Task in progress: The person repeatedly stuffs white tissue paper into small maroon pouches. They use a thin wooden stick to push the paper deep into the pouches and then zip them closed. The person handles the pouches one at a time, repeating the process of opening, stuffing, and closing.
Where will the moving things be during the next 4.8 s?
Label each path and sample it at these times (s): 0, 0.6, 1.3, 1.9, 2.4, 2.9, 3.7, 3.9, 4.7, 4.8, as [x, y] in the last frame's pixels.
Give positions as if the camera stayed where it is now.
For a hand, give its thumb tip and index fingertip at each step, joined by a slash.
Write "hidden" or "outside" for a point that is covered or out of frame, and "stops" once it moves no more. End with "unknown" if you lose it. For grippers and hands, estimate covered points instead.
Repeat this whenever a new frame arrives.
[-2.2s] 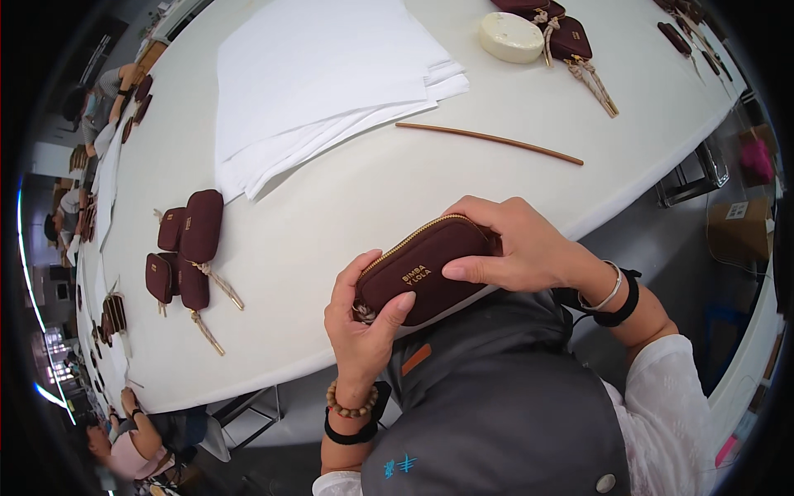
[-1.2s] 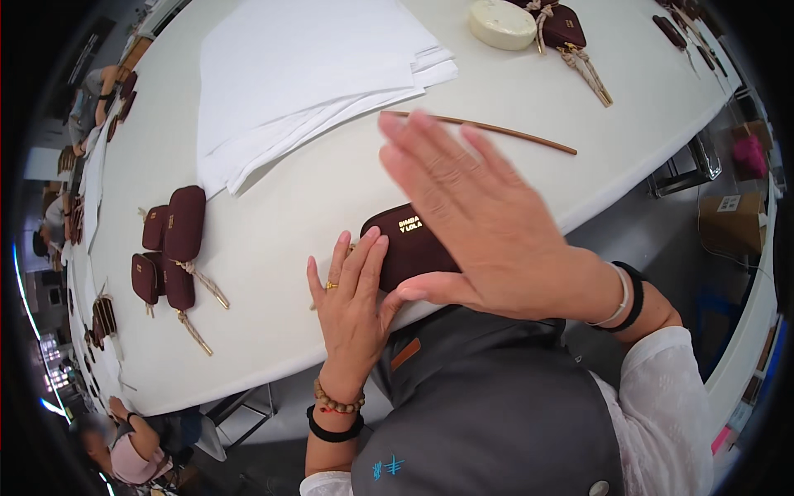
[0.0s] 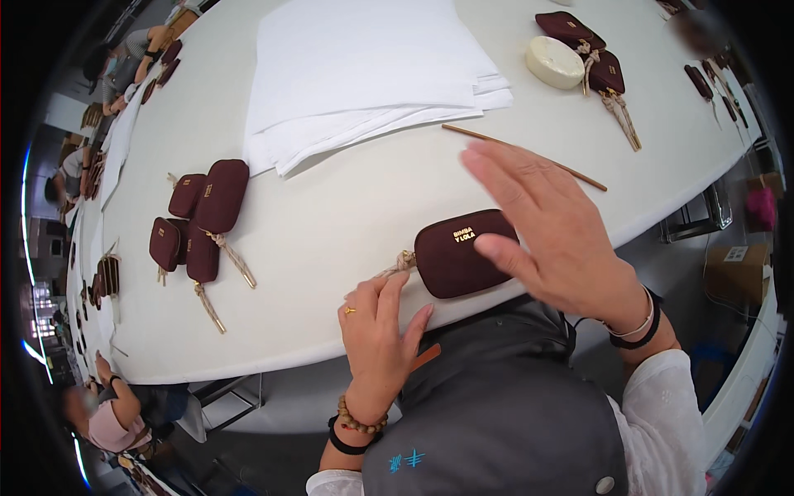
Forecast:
maroon zip pouch: [464, 254] [414, 285] [435, 276] [457, 258] [447, 253] [443, 248] [426, 312] [432, 301] [388, 262] [409, 271]
left hand: [429, 314]/[405, 272] [335, 282]/[370, 224] [428, 250]/[391, 197] [477, 321]/[393, 242] [477, 312]/[411, 238] [471, 318]/[385, 223] [443, 322]/[417, 243] [438, 313]/[408, 250] [390, 248]/[341, 202] [396, 247]/[366, 204]
right hand: [475, 258]/[468, 178] [426, 321]/[416, 247] [457, 267]/[445, 234] [511, 242]/[547, 87] [452, 291]/[458, 198] [462, 290]/[465, 222] [462, 261]/[447, 231] [478, 262]/[456, 239] [462, 295]/[449, 278] [468, 262]/[443, 251]

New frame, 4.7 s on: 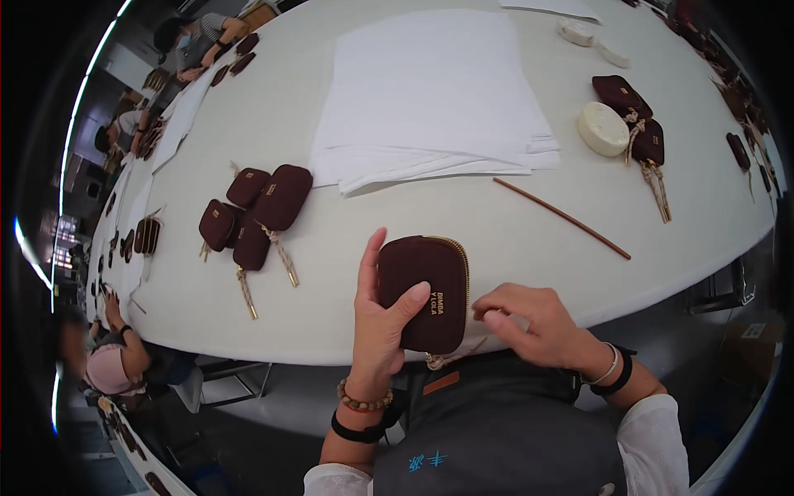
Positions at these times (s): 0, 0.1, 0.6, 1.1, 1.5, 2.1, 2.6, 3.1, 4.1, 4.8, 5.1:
maroon zip pouch: [424, 291] [441, 302] [452, 290] [447, 299] [451, 296] [469, 303] [448, 291] [437, 296] [447, 295] [435, 295] [433, 293]
left hand: [429, 280]/[392, 232] [434, 279]/[414, 238] [483, 325]/[429, 254] [448, 314]/[437, 273] [447, 316]/[447, 275] [471, 326]/[433, 268] [449, 320]/[426, 273] [404, 306]/[403, 264] [422, 293]/[420, 262] [419, 305]/[405, 272] [427, 316]/[404, 266]
right hand: [483, 330]/[474, 313] [492, 302]/[473, 290] [462, 301]/[459, 287] [454, 296]/[462, 293] [462, 303]/[464, 285] [495, 302]/[482, 281] [461, 294]/[468, 288] [451, 294]/[464, 291] [456, 308]/[470, 301] [472, 312]/[467, 273] [465, 298]/[456, 271]

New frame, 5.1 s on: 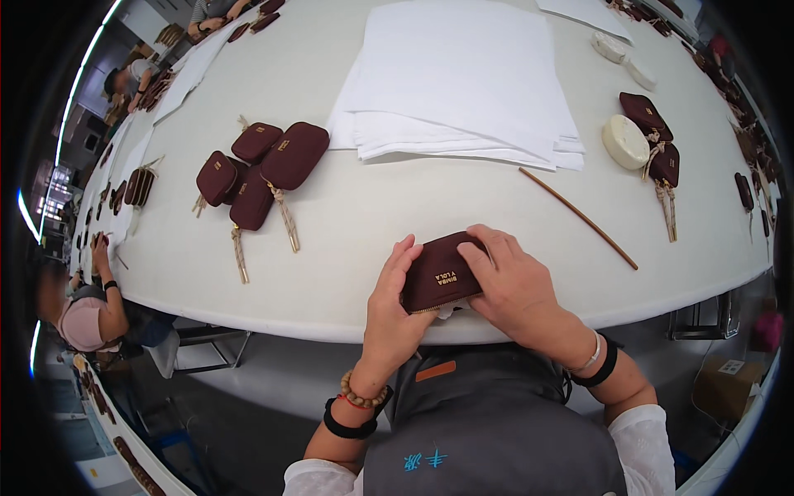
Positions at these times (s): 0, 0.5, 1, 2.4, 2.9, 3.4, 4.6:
maroon zip pouch: [443, 273] [444, 271] [454, 261] [468, 279] [465, 277] [480, 283] [433, 298]
thin wooden stick: [581, 216] [581, 216] [581, 216] [581, 216] [581, 216] [581, 216] [512, 315]
left hand: [432, 296]/[417, 240] [416, 281]/[426, 247] [435, 270]/[447, 239] [432, 311]/[438, 305] [459, 336]/[433, 264] [477, 318]/[433, 244] [452, 291]/[405, 248]
right hand: [475, 282]/[472, 253] [476, 287]/[476, 259] [482, 270]/[474, 243] [512, 296]/[513, 293] [519, 287]/[522, 284] [507, 274]/[513, 238] [541, 325]/[548, 324]

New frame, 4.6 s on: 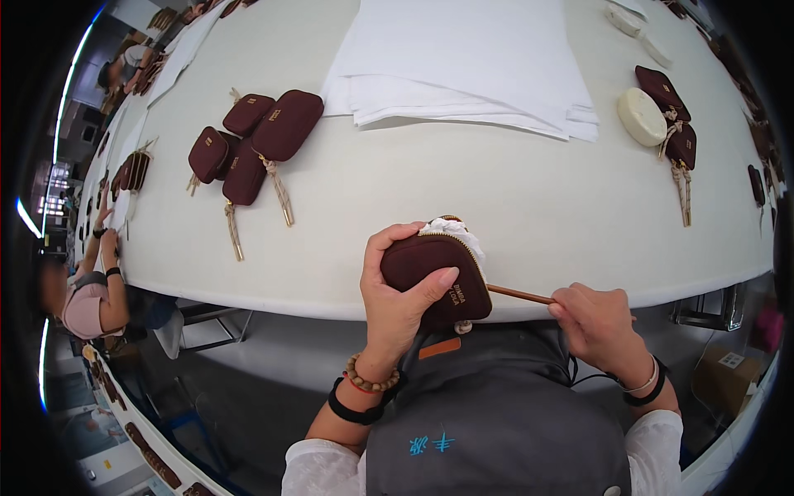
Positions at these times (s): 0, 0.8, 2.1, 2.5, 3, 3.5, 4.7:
maroon zip pouch: [434, 275] [442, 282] [435, 243] [466, 277] [463, 275] [448, 263] [490, 260]
thin wooden stick: [519, 294] [518, 293] [534, 269] [540, 302] [533, 302] [537, 289] [584, 157]
left hand: [455, 269]/[404, 221] [460, 274]/[439, 233] [441, 272]/[414, 207] [473, 304]/[457, 228] [473, 304]/[460, 233] [456, 279]/[428, 224] [497, 273]/[477, 213]
right hand: [549, 307]/[557, 307] [541, 304]/[554, 312] [555, 284]/[564, 297] [541, 305]/[561, 310] [542, 314]/[566, 318] [555, 300]/[567, 311] [509, 292]/[535, 215]

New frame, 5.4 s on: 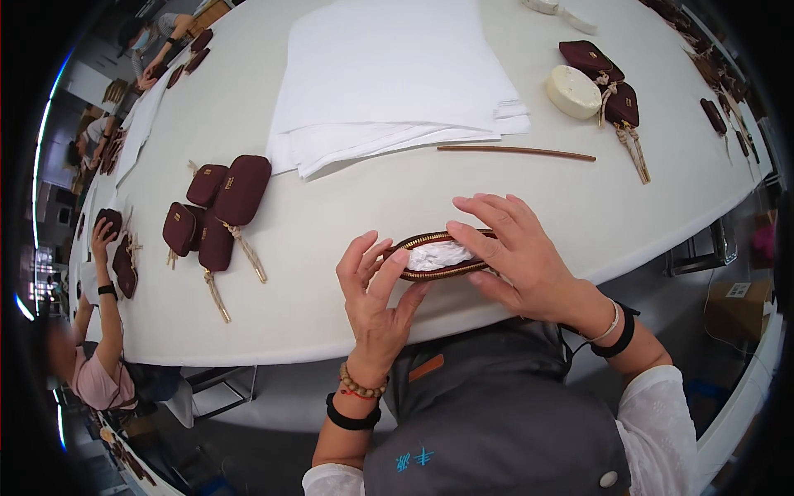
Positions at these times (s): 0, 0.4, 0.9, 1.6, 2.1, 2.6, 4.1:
maroon zip pouch: [440, 255] [445, 263] [453, 274] [484, 258] [468, 274] [448, 277] [477, 266]
left hand: [423, 276]/[403, 246] [411, 288]/[396, 264] [441, 294]/[445, 270] [472, 280]/[488, 259] [463, 301]/[462, 279] [462, 297]/[435, 253] [482, 302]/[484, 271]
right hand: [478, 273]/[452, 225] [468, 284]/[454, 211] [483, 285]/[450, 230] [517, 239]/[498, 225] [520, 248]/[495, 235] [477, 268]/[449, 235] [473, 330]/[438, 287]

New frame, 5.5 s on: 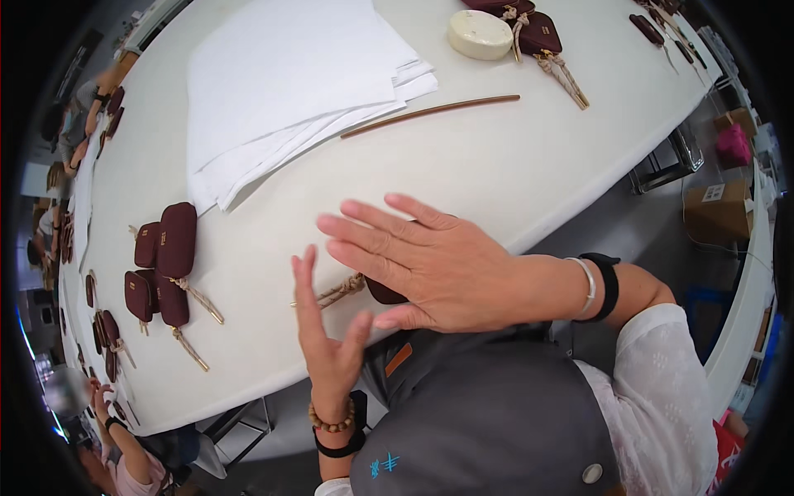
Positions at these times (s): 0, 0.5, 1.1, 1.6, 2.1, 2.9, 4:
maroon zip pouch: [391, 288] [407, 264] [391, 292] [403, 278] [406, 271] [369, 255] [361, 272]
round cream-colored block: [479, 35] [479, 35] [479, 35] [479, 35] [479, 35] [465, 38] [344, 258]
left hand: [366, 305]/[310, 255] [388, 301]/[397, 274] [371, 309]/[376, 284] [380, 323]/[353, 277] [404, 290]/[369, 228] [384, 318]/[342, 281] [381, 308]/[361, 297]
right hand: [389, 323]/[350, 243] [427, 302]/[402, 213] [377, 333]/[344, 222] [411, 313]/[380, 256] [507, 126]/[491, 88] [457, 50]/[458, 8] [384, 288]/[310, 210]

